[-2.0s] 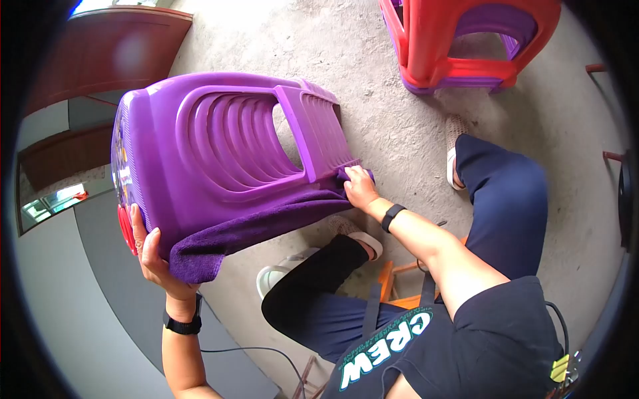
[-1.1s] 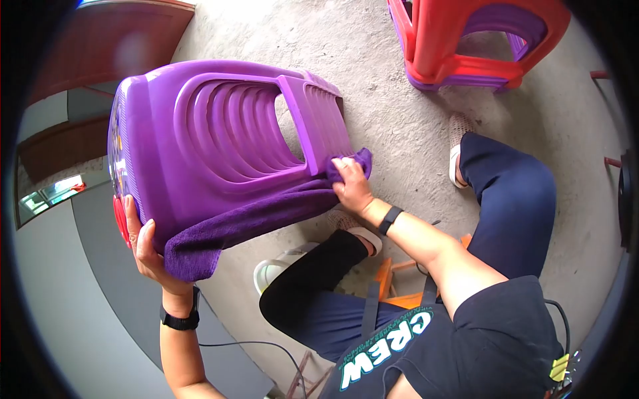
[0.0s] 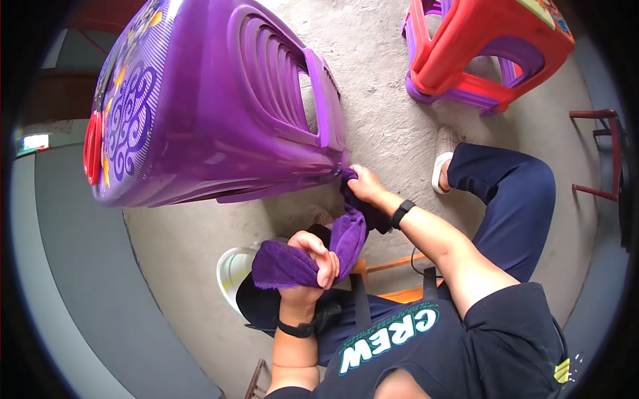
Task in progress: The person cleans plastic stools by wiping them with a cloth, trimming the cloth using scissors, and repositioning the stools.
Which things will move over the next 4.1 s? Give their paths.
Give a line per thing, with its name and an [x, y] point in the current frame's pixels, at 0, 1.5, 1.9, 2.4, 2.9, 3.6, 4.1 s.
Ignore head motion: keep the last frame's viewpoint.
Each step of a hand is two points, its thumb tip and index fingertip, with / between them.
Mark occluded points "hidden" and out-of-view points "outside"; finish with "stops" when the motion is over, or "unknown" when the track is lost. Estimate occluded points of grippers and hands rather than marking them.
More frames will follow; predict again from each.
purple cloth: [334, 242] [317, 252] [314, 252] [315, 240] [332, 231] [321, 208] [337, 208]
red-handled scissors: [95, 135] [95, 135] [95, 135] [95, 135] [95, 135] [111, 131] [129, 106]
left hand: [277, 250]/[319, 251] [293, 239]/[326, 241] [284, 243]/[316, 243] [271, 238]/[291, 225] [358, 233]/[357, 207] [333, 215]/[320, 190] [354, 219]/[328, 187]
right hand: [350, 180]/[348, 171] [339, 198]/[335, 182] [333, 182]/[337, 179] [333, 188]/[329, 185] [312, 220]/[329, 214] [83, 164]/[94, 135] [117, 140]/[123, 103]

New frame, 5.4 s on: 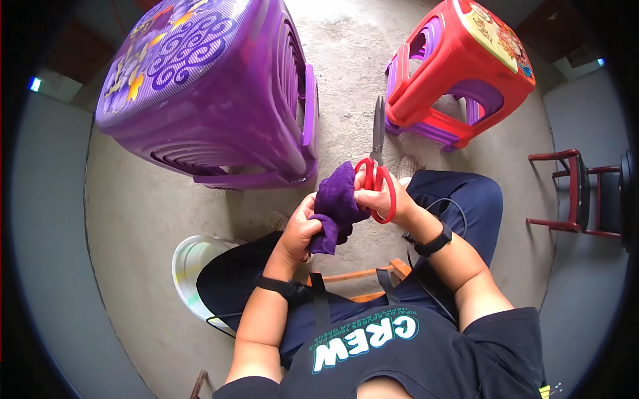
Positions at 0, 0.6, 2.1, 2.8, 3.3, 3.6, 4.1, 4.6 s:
purple cloth: [335, 206] [330, 218] [280, 212] [270, 209] [278, 208] [328, 216] [302, 226] [329, 241]
red-handled scissors: [376, 168] [378, 181] [352, 176] [349, 196] [359, 187] [450, 173] [436, 169] [380, 130]
left hand: [328, 222]/[336, 196] [313, 225]/[330, 197] [274, 216]/[241, 200] [244, 203]/[247, 185] [265, 200]/[250, 184] [323, 225]/[306, 181] [296, 232]/[241, 186] [337, 220]/[346, 213]
right hand: [354, 197]/[356, 193] [353, 211]/[348, 206] [322, 210]/[311, 191] [322, 214]/[327, 195] [328, 210]/[333, 206] [404, 197]/[405, 193] [382, 200]/[369, 183] [338, 159]/[338, 153]

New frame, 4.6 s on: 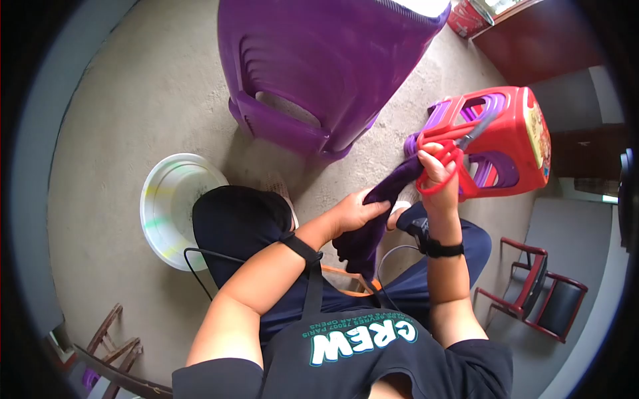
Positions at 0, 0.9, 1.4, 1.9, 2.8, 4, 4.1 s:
purple cloth: [371, 219] [330, 195] [324, 184] [325, 168] [323, 169] [336, 171] [334, 171]
red-handled scissors: [454, 153] [369, 187] [346, 182] [340, 179] [342, 176] [353, 181] [350, 182]
left hand: [391, 204]/[392, 202] [328, 171]/[329, 183] [322, 172]/[321, 178] [331, 167]/[332, 173] [327, 167]/[327, 174] [341, 170]/[338, 175] [337, 172]/[336, 177]
right hand: [422, 155]/[424, 150] [362, 200]/[368, 198] [341, 178]/[342, 198] [336, 175]/[335, 196] [338, 170]/[337, 190] [350, 175]/[346, 195] [346, 176]/[344, 198]

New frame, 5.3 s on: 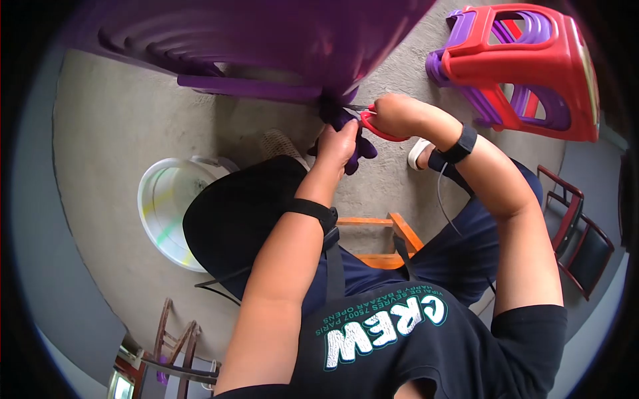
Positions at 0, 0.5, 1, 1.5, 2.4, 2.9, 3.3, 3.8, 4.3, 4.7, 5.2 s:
purple cloth: [344, 125] [341, 124] [356, 126] [358, 137] [356, 143] [365, 119] stops
red-handled scissors: [369, 116] [366, 122] [385, 121] [377, 124] [369, 143] [376, 128] [375, 127] [377, 131] [369, 130] [378, 127] [374, 134]
left hand: [353, 120]/[350, 119] [350, 120]/[345, 117] [367, 126]/[365, 126] [358, 125]/[357, 126] [359, 132]/[359, 134] [376, 118]/[371, 114] [373, 111]/[366, 108] [369, 113]/[363, 110] [368, 113]/[361, 107] [374, 112]/[367, 111] [374, 114]/[367, 109]
right hand: [364, 119]/[385, 123] [363, 126]/[377, 128] [388, 127]/[399, 123] [381, 133]/[387, 123] [370, 151]/[377, 150] [376, 129]/[379, 138] [369, 127]/[373, 146] [372, 129]/[376, 150] [365, 131]/[367, 148] [371, 125]/[375, 147] [374, 128]/[372, 148]

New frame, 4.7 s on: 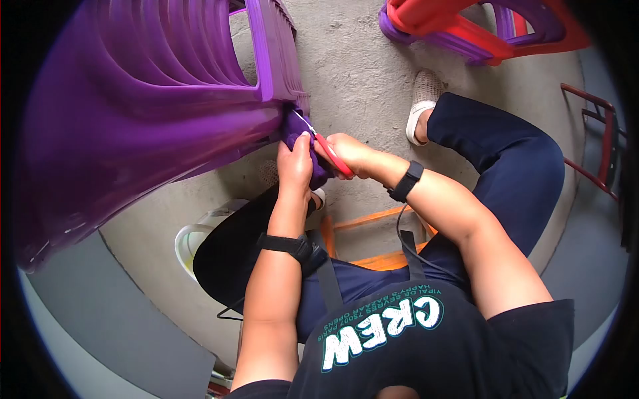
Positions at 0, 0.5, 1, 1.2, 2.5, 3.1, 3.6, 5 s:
purple cloth: [302, 138] [304, 135] [312, 135] [308, 137] [319, 157] [314, 152] [316, 154] [292, 148]
red-handled scissors: [321, 142] [323, 148] [330, 153] [325, 148] [361, 136] [357, 126] [341, 133] [314, 140]
left hand: [305, 133]/[305, 130] [310, 132]/[307, 126] [319, 135]/[317, 130] [314, 135]/[314, 131] [304, 146]/[309, 140] [290, 138]/[297, 132] [293, 136]/[301, 133] [288, 144]/[293, 131]
right hand: [313, 144]/[326, 163] [319, 144]/[330, 161] [324, 146]/[331, 166] [321, 147]/[331, 168] [351, 150]/[371, 155] [353, 138]/[367, 135] [334, 141]/[355, 143] [311, 154]/[331, 149]

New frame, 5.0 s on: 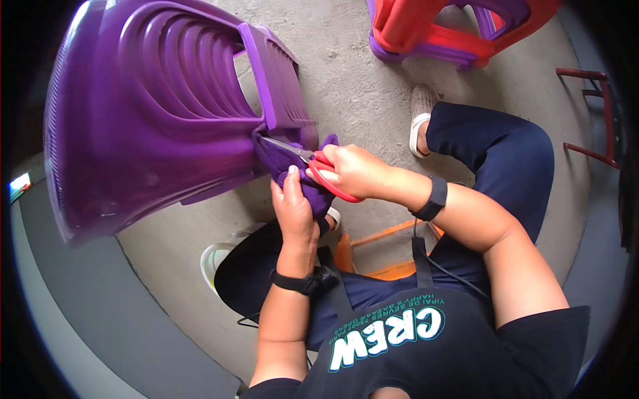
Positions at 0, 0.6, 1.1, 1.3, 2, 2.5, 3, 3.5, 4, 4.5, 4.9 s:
stack of purple plastic stools: [175, 115] [175, 115] [175, 115] [156, 107] [157, 105] [161, 107] [164, 115] [165, 126] [194, 65] [186, 45] [158, 69]
purple cloth: [295, 170] [326, 170] [314, 183] [285, 206] [259, 192] [258, 185] [267, 184] [248, 212] [233, 192] [261, 187] [335, 221]
red-handled scissors: [313, 162] [337, 158] [399, 117] [363, 66] [279, 43] [303, 60] [301, 66] [317, 89] [339, 123] [388, 69] [333, 182]
left hand: [290, 166]/[294, 155] [320, 154]/[324, 155] [284, 176]/[290, 171] [249, 200]/[244, 190] [233, 185]/[197, 189] [238, 181]/[201, 185] [243, 180]/[209, 183] [224, 213]/[200, 210] [195, 189]/[195, 186] [235, 179]/[232, 168] [314, 200]/[302, 146]
right hand: [311, 173]/[330, 168] [334, 163]/[345, 162] [392, 127]/[409, 128] [345, 70]/[353, 84] [258, 39]/[268, 52] [292, 51]/[292, 67] [289, 64]/[289, 74] [308, 84]/[305, 95] [335, 111]/[328, 113] [365, 63]/[367, 69] [350, 199]/[346, 168]

